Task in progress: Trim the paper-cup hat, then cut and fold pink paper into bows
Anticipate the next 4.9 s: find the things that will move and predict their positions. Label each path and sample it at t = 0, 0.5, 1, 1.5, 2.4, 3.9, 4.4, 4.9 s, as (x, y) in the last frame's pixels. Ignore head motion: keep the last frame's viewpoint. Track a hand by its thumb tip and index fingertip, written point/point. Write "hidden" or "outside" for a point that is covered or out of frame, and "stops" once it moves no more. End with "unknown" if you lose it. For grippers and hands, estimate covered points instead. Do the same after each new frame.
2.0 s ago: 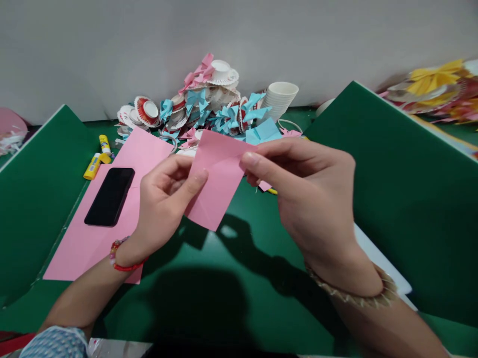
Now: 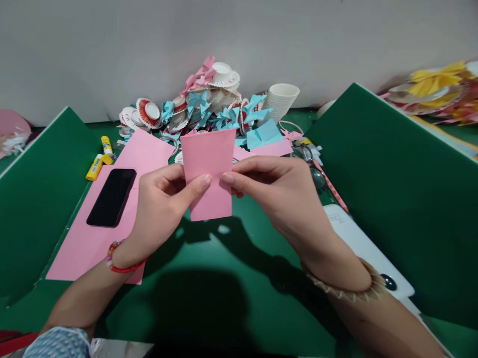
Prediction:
small pink paper square: (210, 174) (209, 175) (203, 184) (198, 185) (219, 169) (212, 190) (216, 194) (232, 189)
left hand: (212, 177)/(206, 192) (213, 175)/(209, 182) (202, 154)/(182, 181) (192, 143)/(183, 165) (207, 164)/(200, 178) (200, 173)/(207, 180) (212, 181)/(216, 189) (189, 187)/(191, 193)
right hand: (219, 177)/(223, 181) (218, 177)/(220, 180) (207, 186)/(213, 190) (206, 190)/(210, 192) (239, 156)/(240, 164) (231, 176)/(227, 184) (219, 181)/(217, 188) (238, 171)/(238, 180)

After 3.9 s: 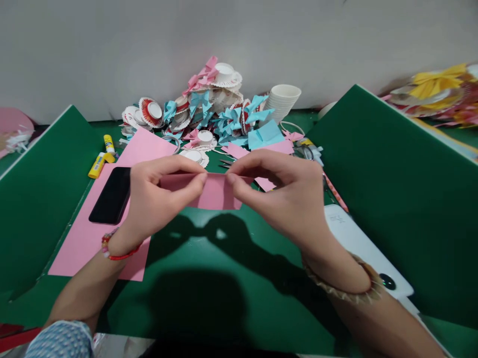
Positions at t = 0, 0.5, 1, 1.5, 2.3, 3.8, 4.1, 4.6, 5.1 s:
small pink paper square: (214, 191) (217, 195) (233, 190) (213, 162) (219, 160) (208, 168) (219, 167) (219, 179) (222, 183)
left hand: (202, 174)/(208, 181) (213, 183)/(218, 190) (190, 187)/(192, 193) (209, 159)/(201, 187) (214, 174)/(209, 180) (201, 172)/(193, 175) (202, 167)/(218, 169) (228, 187)/(216, 178) (220, 185)/(213, 181)
right hand: (232, 178)/(228, 185) (220, 182)/(218, 189) (239, 172)/(238, 181) (221, 195)/(219, 202) (230, 165)/(232, 172) (223, 190)/(208, 193) (228, 170)/(229, 176) (224, 174)/(234, 168) (227, 178)/(232, 182)

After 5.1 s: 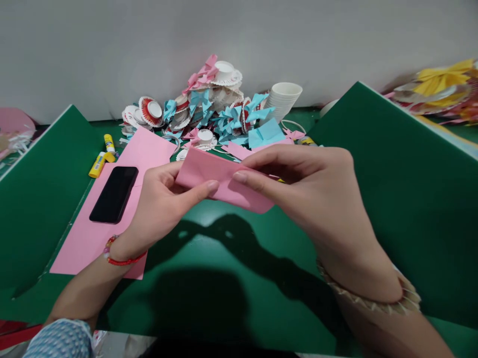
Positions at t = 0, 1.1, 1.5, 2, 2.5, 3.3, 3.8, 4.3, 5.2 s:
small pink paper square: (224, 181) (231, 196) (234, 196) (232, 198) (232, 196) (212, 180) (223, 162) (203, 177) (211, 167)
left hand: (223, 183)/(215, 179) (225, 197)/(228, 199) (224, 192)/(222, 196) (207, 180)/(212, 178) (220, 175)/(214, 174) (197, 159)/(199, 170) (202, 168)/(197, 178) (199, 148)/(199, 181) (198, 159)/(199, 169)
right hand: (230, 176)/(236, 179) (231, 172)/(225, 184) (233, 171)/(230, 183) (233, 170)/(236, 177) (240, 164)/(242, 176) (244, 154)/(244, 165) (257, 146)/(261, 153) (233, 195)/(234, 211) (218, 177)/(225, 185)

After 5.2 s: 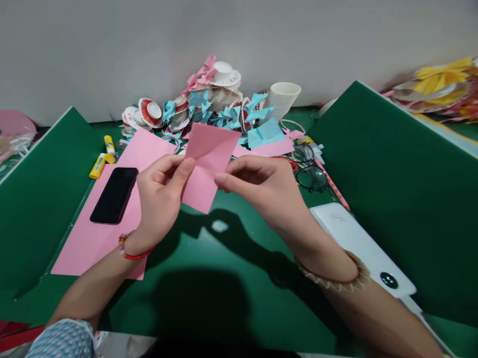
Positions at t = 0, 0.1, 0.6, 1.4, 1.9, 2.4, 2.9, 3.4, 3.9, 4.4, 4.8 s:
small pink paper square: (207, 167) (209, 169) (218, 171) (215, 196) (199, 189) (211, 200) (224, 186) (203, 166) (202, 177) (203, 187) (199, 187)
left hand: (195, 159)/(196, 169) (197, 162)/(198, 171) (199, 168)/(202, 176) (209, 185)/(213, 192) (191, 177)/(193, 187) (200, 187)/(204, 197) (174, 180)/(178, 189) (210, 170)/(191, 200) (194, 157)/(194, 174) (195, 161)/(194, 172) (190, 158)/(193, 167)
right hand: (214, 177)/(220, 184) (210, 181)/(217, 188) (219, 173)/(223, 175) (223, 185)/(219, 193) (237, 169)/(236, 175) (219, 183)/(217, 193) (235, 168)/(239, 177) (208, 189)/(216, 193) (210, 189)/(219, 195) (208, 199)/(219, 205) (204, 196)/(210, 202)

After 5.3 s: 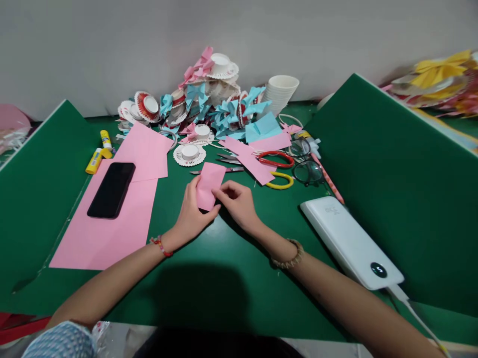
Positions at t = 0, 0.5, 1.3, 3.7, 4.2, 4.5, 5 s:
small pink paper square: (209, 186) (208, 192) (208, 184) (205, 200) (204, 201) (201, 195) (198, 194)
left hand: (217, 203)/(202, 177) (216, 206)/(208, 177) (198, 184)/(198, 182) unknown
right hand: (213, 190)/(218, 197) (209, 197)/(215, 206) (224, 188)/(230, 187) (221, 194)/(213, 195) (222, 199)/(210, 196) stops

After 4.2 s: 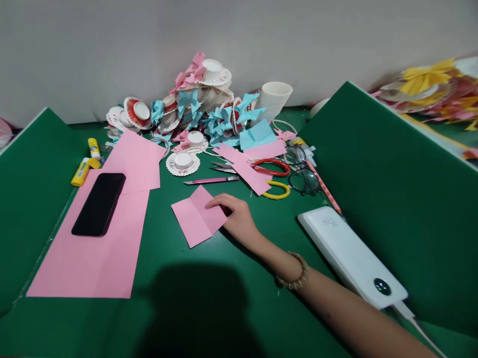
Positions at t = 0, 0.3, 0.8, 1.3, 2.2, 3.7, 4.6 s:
small pink paper square: (199, 216) (196, 209) (193, 208) (203, 193) (208, 190) (209, 193) (205, 204)
right hand: (218, 213)/(206, 211) (219, 212)/(206, 210) (215, 213)/(205, 212) (223, 204)/(214, 199) (221, 202)/(220, 197) (215, 202)/(222, 196) (209, 210)/(210, 209)

